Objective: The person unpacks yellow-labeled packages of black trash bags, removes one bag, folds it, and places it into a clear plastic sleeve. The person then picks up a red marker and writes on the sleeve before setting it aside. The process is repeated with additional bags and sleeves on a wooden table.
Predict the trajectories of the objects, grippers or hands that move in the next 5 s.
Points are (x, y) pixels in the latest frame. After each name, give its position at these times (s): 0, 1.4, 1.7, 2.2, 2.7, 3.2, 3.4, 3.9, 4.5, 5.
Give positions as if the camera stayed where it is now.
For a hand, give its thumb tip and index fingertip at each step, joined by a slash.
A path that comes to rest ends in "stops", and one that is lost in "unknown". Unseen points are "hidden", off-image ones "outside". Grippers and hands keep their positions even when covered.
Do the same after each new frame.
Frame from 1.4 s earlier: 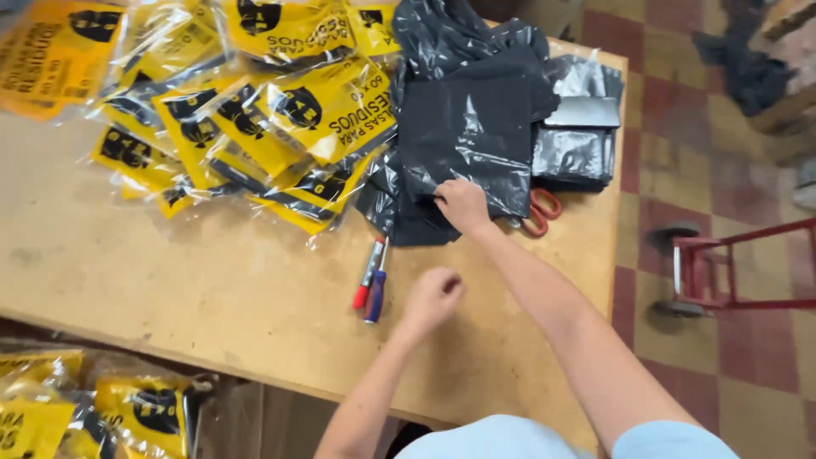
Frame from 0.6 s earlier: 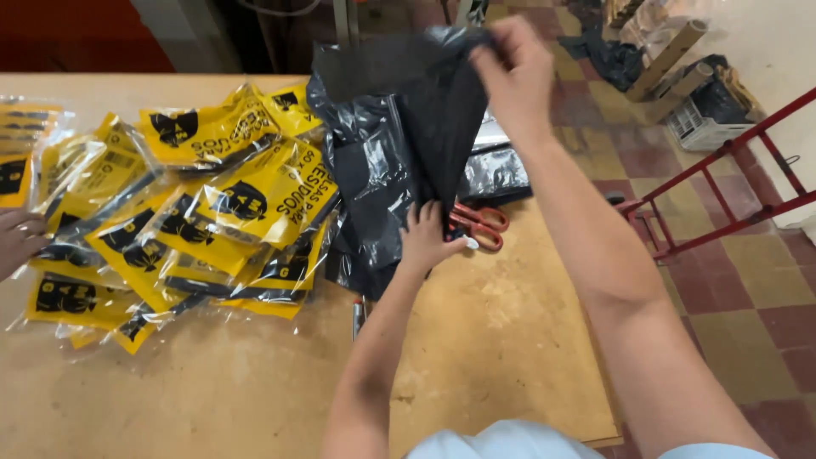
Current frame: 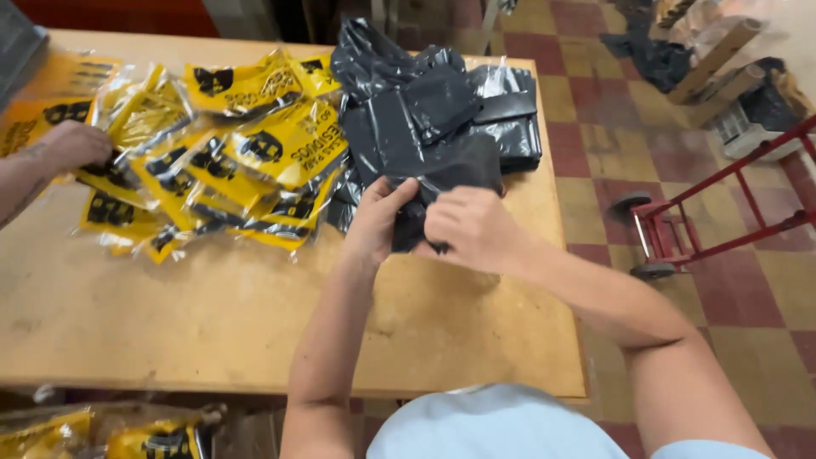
black trash bag: (446, 185) (412, 380) (282, 398) (218, 394) (268, 413) (337, 357) (420, 328) (473, 305) (477, 294) (485, 288)
left hand: (413, 183)/(411, 185) (363, 422)/(352, 403) outside outside/(72, 439) outside (114, 341)/(117, 313) (229, 302)/(253, 303) (402, 354)/(398, 328) (418, 325)/(418, 283) (433, 296)/(435, 273)
right hand: (413, 243)/(442, 238) (392, 401)/(398, 396) (437, 287)/(440, 299) outside/(224, 423) (368, 414)/(355, 387) (466, 359)/(470, 350) (551, 295)/(534, 281) (537, 315)/(544, 297) (504, 338)/(505, 285) (498, 312)/(492, 289)

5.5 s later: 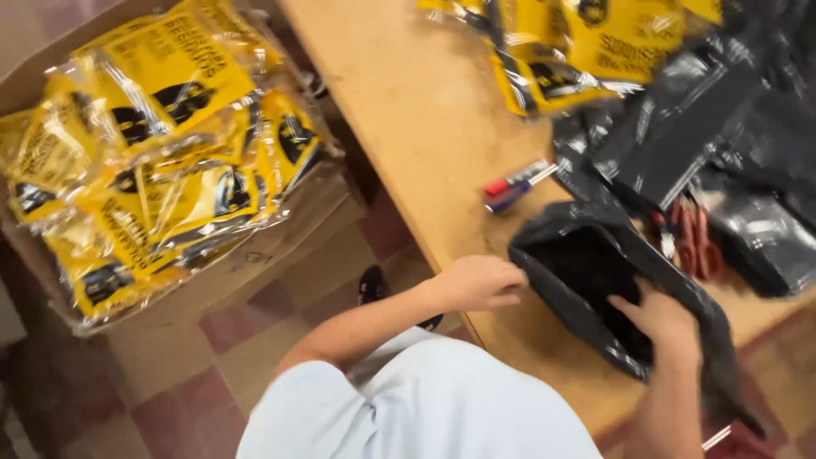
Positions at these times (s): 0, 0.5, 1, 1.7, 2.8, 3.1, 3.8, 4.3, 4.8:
black trash bag: (618, 300) (595, 275) stops
stack of yellow bag packages: (198, 198) (198, 198) (206, 193) (185, 186) (212, 200) (195, 175) (433, 157) (439, 163) (445, 156)
left hand: (516, 298)/(514, 289) (292, 218)/(294, 219) (147, 194)/(136, 200) (109, 157)/(107, 163) (175, 208)/(169, 219) (185, 178)/(187, 185) (397, 118)/(386, 90) (411, 115)/(395, 93) (301, 129)/(299, 127)
right hand: (612, 295)/(636, 272) (415, 269)/(421, 264) (265, 184)/(266, 174) (244, 186)/(255, 178) (232, 178)/(247, 177) (181, 152)/(196, 151) (457, 199)/(466, 201) (459, 195)/(471, 191) (461, 174)/(473, 171)

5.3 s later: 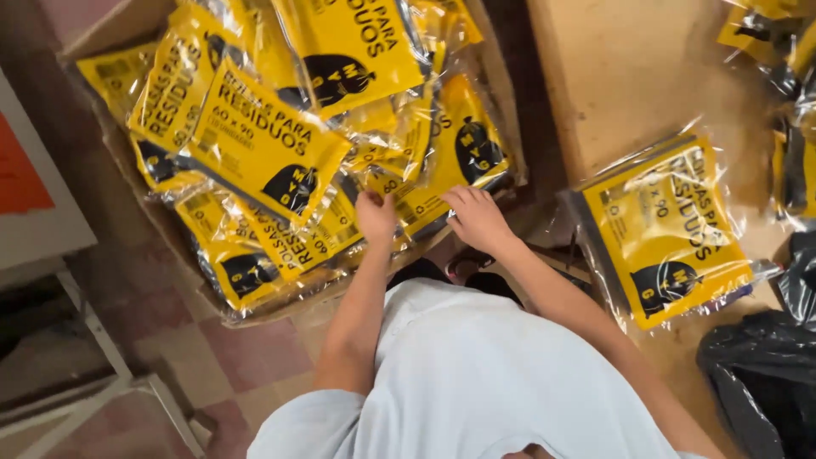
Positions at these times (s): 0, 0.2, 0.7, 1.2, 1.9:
stack of yellow bag packages: (440, 166) (440, 166) (432, 176) (413, 207) (581, 188)
left hand: (395, 195)/(381, 198) (401, 186)/(391, 192) (397, 178)/(377, 186) (389, 212)/(355, 208) (612, 234)/(608, 219)
right hand: (450, 220)/(442, 199) (433, 227)/(424, 205) (431, 230)/(418, 207) (457, 196)/(455, 180) (620, 196)/(615, 170)

